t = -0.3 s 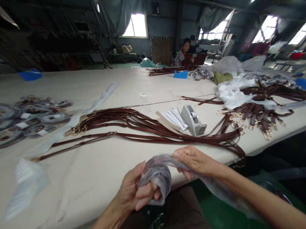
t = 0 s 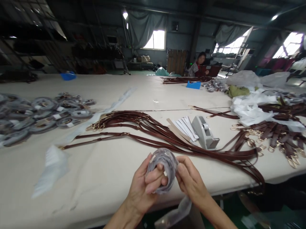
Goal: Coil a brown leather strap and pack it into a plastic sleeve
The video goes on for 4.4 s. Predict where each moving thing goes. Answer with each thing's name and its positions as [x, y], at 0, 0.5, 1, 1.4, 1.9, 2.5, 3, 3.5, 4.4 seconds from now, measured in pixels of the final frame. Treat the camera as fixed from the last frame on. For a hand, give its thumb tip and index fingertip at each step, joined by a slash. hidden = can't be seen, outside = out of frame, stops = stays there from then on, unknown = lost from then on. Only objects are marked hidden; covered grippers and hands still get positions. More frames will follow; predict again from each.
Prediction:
brown strap in plastic sleeve: [163, 169] [158, 158] [160, 162] [164, 157] [167, 160] [164, 160] [162, 160] [163, 158] [163, 157]
left hand: [154, 156]/[162, 169] [158, 150]/[164, 147] [162, 177]/[164, 173] [168, 169]/[171, 168] [167, 171]/[167, 166] [159, 162]/[164, 162] [148, 174]/[163, 162] unknown
right hand: [179, 164]/[174, 166] [160, 173]/[156, 177] [166, 174]/[168, 178] [176, 171]/[170, 159] [170, 170]/[166, 158] [169, 169]/[164, 163] [168, 172]/[163, 162] [169, 170]/[164, 160] [186, 128]/[189, 134]

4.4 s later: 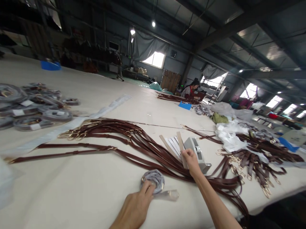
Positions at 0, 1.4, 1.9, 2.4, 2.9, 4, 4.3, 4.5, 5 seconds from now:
brown strap in plastic sleeve: [153, 181] [149, 169] [151, 168] [170, 187] [164, 191] [165, 199] [162, 203] [161, 205] [160, 218]
tan and white paper strip: [182, 148] [174, 182] [162, 194] [159, 178] [160, 194] [160, 181] [160, 183] [163, 188] [165, 197]
left hand: [147, 195]/[154, 190] [147, 177]/[146, 175] [149, 178]/[148, 178] [163, 193]/[162, 192] [162, 199]/[160, 200] [163, 204]/[163, 205] [162, 205]/[158, 210] [163, 211]/[157, 217] [164, 225]/[159, 228]
right hand: [182, 149]/[184, 155] [181, 192]/[178, 206] [169, 205]/[168, 219] [166, 193]/[164, 208] [166, 207]/[162, 216] [175, 214]/[164, 213] [174, 213]/[166, 214] [169, 205]/[166, 209] [163, 216]/[165, 207]

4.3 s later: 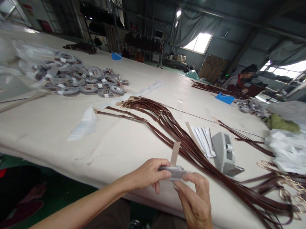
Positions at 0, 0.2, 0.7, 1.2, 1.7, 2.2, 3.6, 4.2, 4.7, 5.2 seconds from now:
brown strap in plastic sleeve: [174, 172] [173, 174] [169, 182] [165, 186] [159, 194] [172, 170] hidden hidden [180, 170] [181, 172]
tan and white paper strip: [175, 157] [177, 162] [177, 170] [176, 194] [166, 205] [170, 176] hidden hidden [177, 170] [176, 174]
piece of clear tape: hidden hidden hidden hidden hidden hidden hidden [236, 173] [237, 183] [178, 174]
left hand: [173, 174]/[169, 176] [173, 178]/[168, 181] [171, 188]/[167, 189] [168, 189]/[166, 192] [167, 183]/[165, 191] [171, 172]/[166, 175] unknown
right hand: [183, 185]/[175, 181] [179, 178]/[176, 179] [172, 182]/[176, 177] [174, 187]/[167, 187] [175, 197]/[164, 185] [172, 180]/[170, 187] [236, 151]/[238, 160] [235, 169]/[235, 178] [239, 184]/[237, 191] [179, 177]/[181, 190]

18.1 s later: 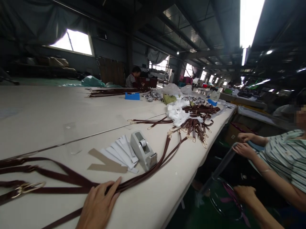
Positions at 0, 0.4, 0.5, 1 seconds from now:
bunch of brown leather straps: [115, 188] [99, 200] stops
left hand: [117, 193]/[119, 179] [111, 200]/[117, 182] [108, 213]/[113, 192] outside/[112, 219]
right hand: [220, 171]/[222, 175] [197, 169]/[193, 169] [179, 166]/[175, 165] [167, 173]/[166, 172]

